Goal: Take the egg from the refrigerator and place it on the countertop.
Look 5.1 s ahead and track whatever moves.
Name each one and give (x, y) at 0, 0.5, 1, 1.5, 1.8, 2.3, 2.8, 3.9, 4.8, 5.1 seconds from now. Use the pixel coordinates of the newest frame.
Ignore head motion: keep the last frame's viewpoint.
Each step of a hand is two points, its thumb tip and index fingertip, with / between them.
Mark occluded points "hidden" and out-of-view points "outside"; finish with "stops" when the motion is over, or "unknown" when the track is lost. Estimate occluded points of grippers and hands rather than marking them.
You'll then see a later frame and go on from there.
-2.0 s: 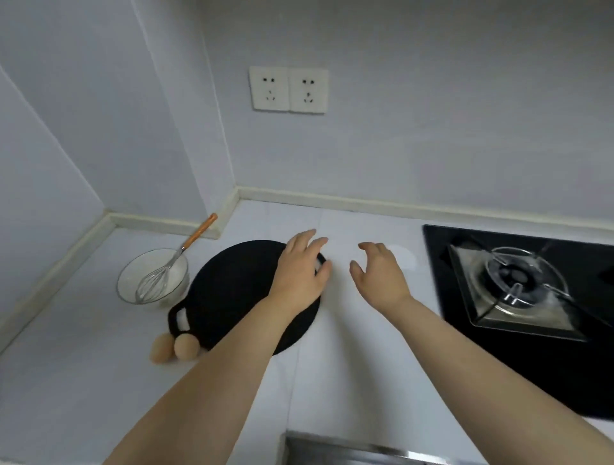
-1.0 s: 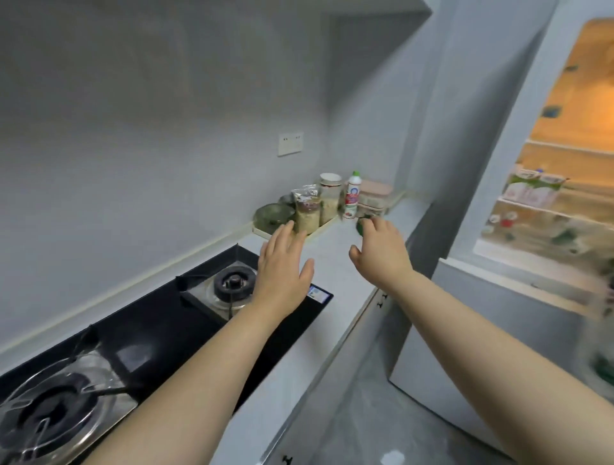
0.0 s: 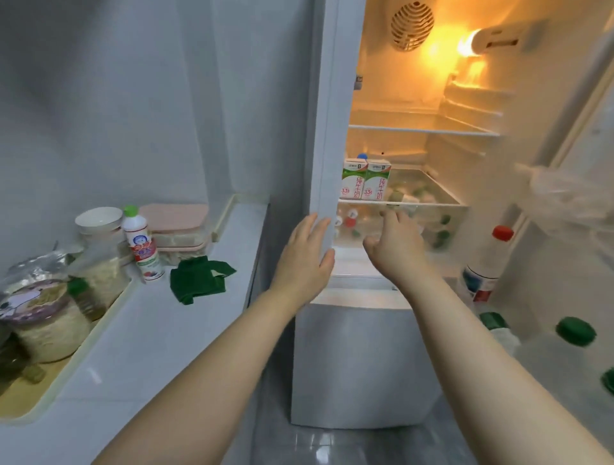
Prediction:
cream-colored egg: hidden hidden hidden (558, 193) (563, 194) (561, 197) (555, 194) (571, 165) (422, 169) (351, 199)
whitish egg: hidden hidden hidden hidden (575, 202) (581, 205) (572, 199) (592, 192) (448, 168) (373, 196)
left hand: (330, 244)/(325, 212) (407, 205)/(411, 184) (514, 154)/(534, 147) (561, 180)/(575, 191) (565, 185)/(581, 184) (562, 192)/(584, 190) (554, 186)/(570, 189) (564, 176)/(585, 162) (424, 182)/(430, 158) (355, 212)/(355, 190)
right hand: (370, 236)/(382, 214) (439, 206)/(443, 188) (577, 155)/(567, 150) (568, 203)/(554, 202) (584, 194)/(590, 193) (576, 195)/(588, 194) (560, 196)/(579, 205) (586, 181)/(602, 204) (442, 175)/(449, 160) (365, 204)/(374, 190)

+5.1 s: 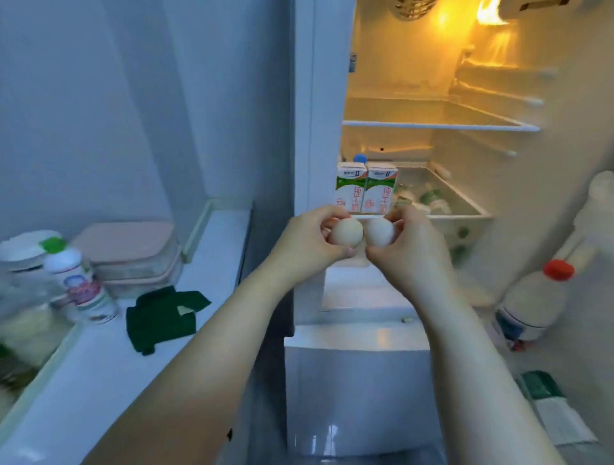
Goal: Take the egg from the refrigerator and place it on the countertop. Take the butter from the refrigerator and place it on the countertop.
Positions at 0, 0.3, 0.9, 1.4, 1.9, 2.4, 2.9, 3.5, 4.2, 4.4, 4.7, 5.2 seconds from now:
cream-colored egg: (347, 233) (218, 276) hidden hidden hidden hidden hidden hidden hidden hidden hidden hidden
whitish egg: (380, 232) (253, 270) hidden hidden hidden hidden hidden hidden hidden hidden hidden hidden
left hand: (353, 254)/(352, 221) (229, 301)/(221, 263) unknown
right hand: (368, 243)/(381, 222) (238, 280)/(253, 257) unknown

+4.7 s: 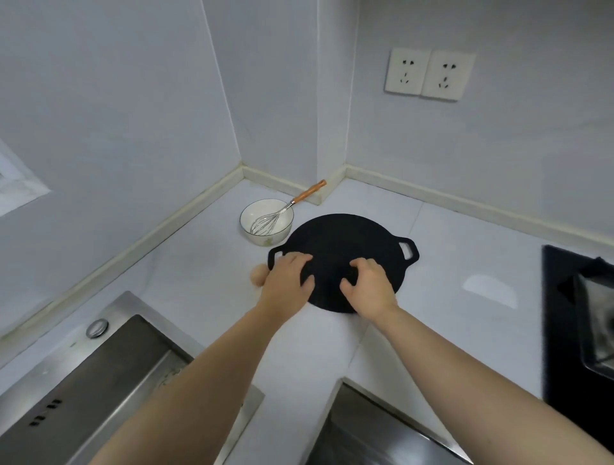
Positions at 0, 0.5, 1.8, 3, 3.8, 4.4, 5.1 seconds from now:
left hand: (310, 273)/(308, 252) outside unknown
right hand: (342, 276)/(352, 258) outside unknown

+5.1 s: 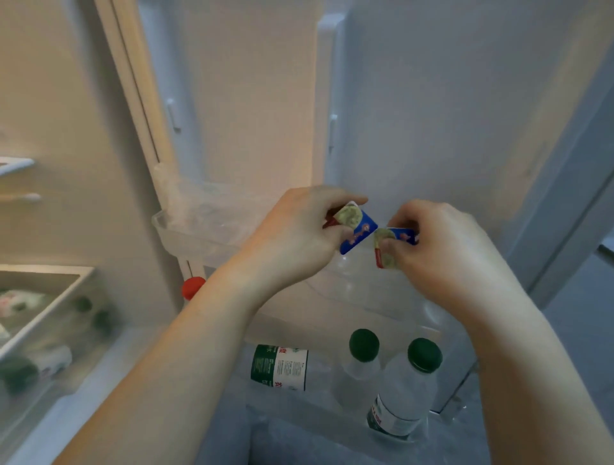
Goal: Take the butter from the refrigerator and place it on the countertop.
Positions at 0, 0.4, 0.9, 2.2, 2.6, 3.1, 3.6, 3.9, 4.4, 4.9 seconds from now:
small blue-and-gold butter pack: (351, 225) (251, 209) outside hidden hidden hidden hidden hidden hidden hidden
small blue-and-gold butter pack: (394, 245) (307, 210) (220, 406) hidden hidden hidden hidden hidden hidden hidden
left hand: (346, 224)/(368, 191) (249, 211)/(267, 164) (130, 457)/(141, 402) unknown
right hand: (379, 237)/(384, 236) (287, 203)/(294, 203) (214, 375)/(214, 387) unknown

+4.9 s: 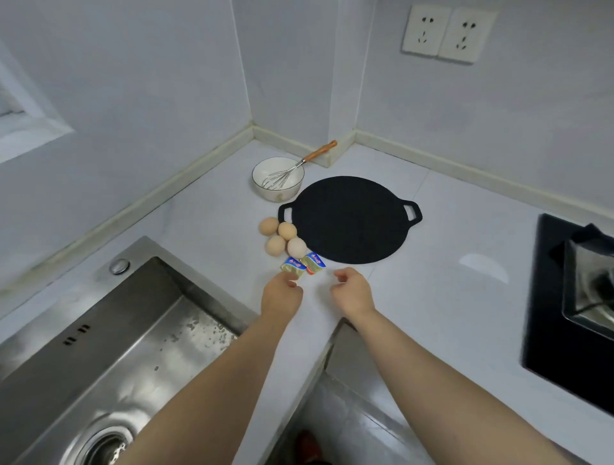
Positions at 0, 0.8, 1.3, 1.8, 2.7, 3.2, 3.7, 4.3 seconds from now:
left hand: (293, 290)/(299, 280) outside unknown
right hand: (340, 286)/(335, 272) outside unknown

